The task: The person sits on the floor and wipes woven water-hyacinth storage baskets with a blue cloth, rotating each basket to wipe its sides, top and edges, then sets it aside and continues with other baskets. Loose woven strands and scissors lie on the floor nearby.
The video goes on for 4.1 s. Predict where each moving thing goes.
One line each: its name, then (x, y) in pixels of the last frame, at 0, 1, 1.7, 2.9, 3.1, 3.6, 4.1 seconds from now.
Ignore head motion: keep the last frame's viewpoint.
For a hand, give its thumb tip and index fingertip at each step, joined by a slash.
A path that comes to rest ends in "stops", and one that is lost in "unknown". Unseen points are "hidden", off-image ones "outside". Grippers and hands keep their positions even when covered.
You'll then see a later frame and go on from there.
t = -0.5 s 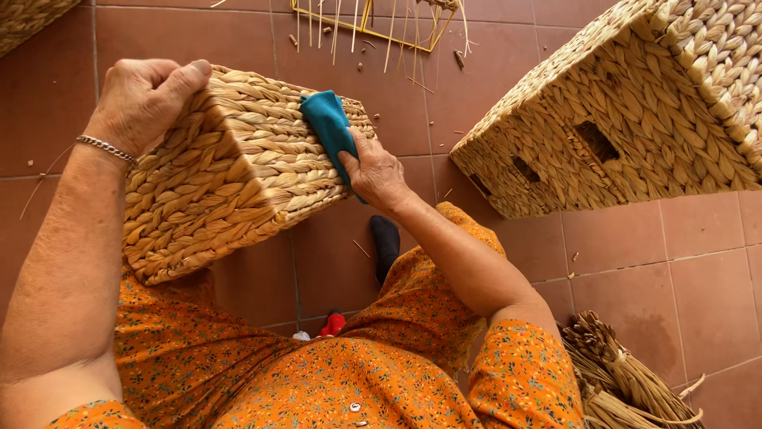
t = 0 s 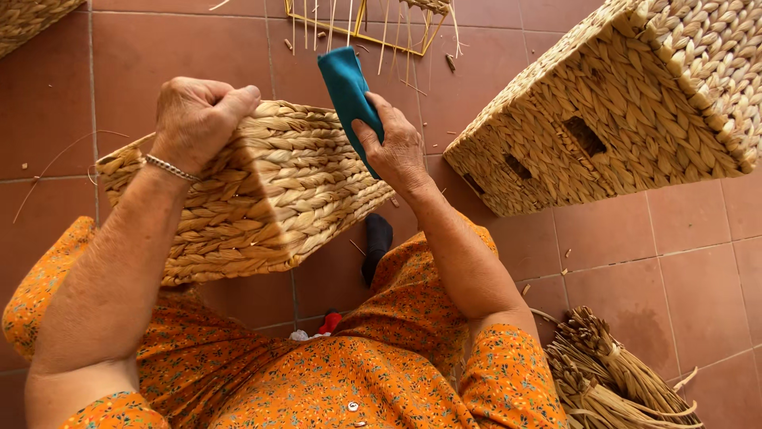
woven water-hyacinth basket: (256, 191) (314, 189) (290, 192) (312, 191) (316, 193) (308, 194) (305, 190)
blue cloth: (350, 98) (405, 94) (353, 103) (276, 180) (232, 267) (351, 97) (275, 182)
left hand: (250, 91)/(250, 110) (218, 198)/(222, 220) (195, 208)/(201, 217) (209, 216)/(219, 228) (215, 221)/(221, 227) (206, 213)/(216, 223) (190, 213)/(207, 220)
right hand: (357, 124)/(370, 92) (402, 117)/(420, 90) (367, 131)/(362, 107) (299, 201)/(291, 194) (269, 290)/(242, 274) (348, 125)/(355, 102) (309, 196)/(289, 185)

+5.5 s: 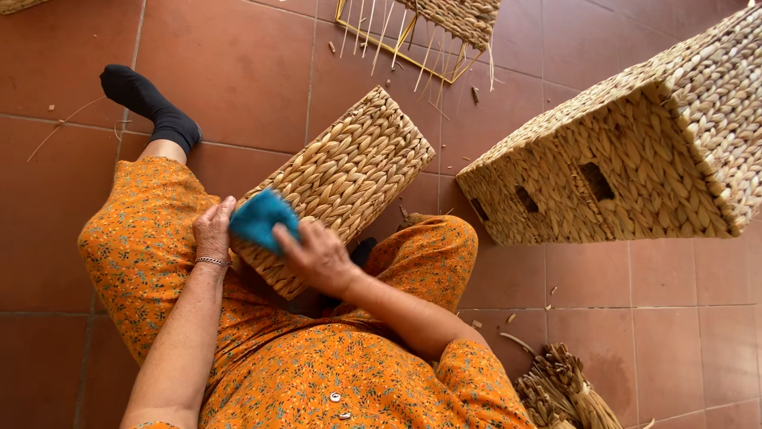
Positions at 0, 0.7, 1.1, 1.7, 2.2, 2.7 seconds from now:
blue cloth: (263, 220) (349, 154) (290, 183) (267, 208) (404, 119) (254, 257)
left hand: (231, 198)/(236, 209) (221, 193)/(230, 201) (215, 200)/(227, 209) (221, 199)/(231, 214) (227, 201)/(234, 207) (227, 206)/(225, 215)
right hand: (286, 243)/(280, 227) (351, 185)/(356, 162) (311, 205)/(302, 191) (293, 232)/(281, 219) (406, 148)/(412, 124) (282, 281)/(266, 261)

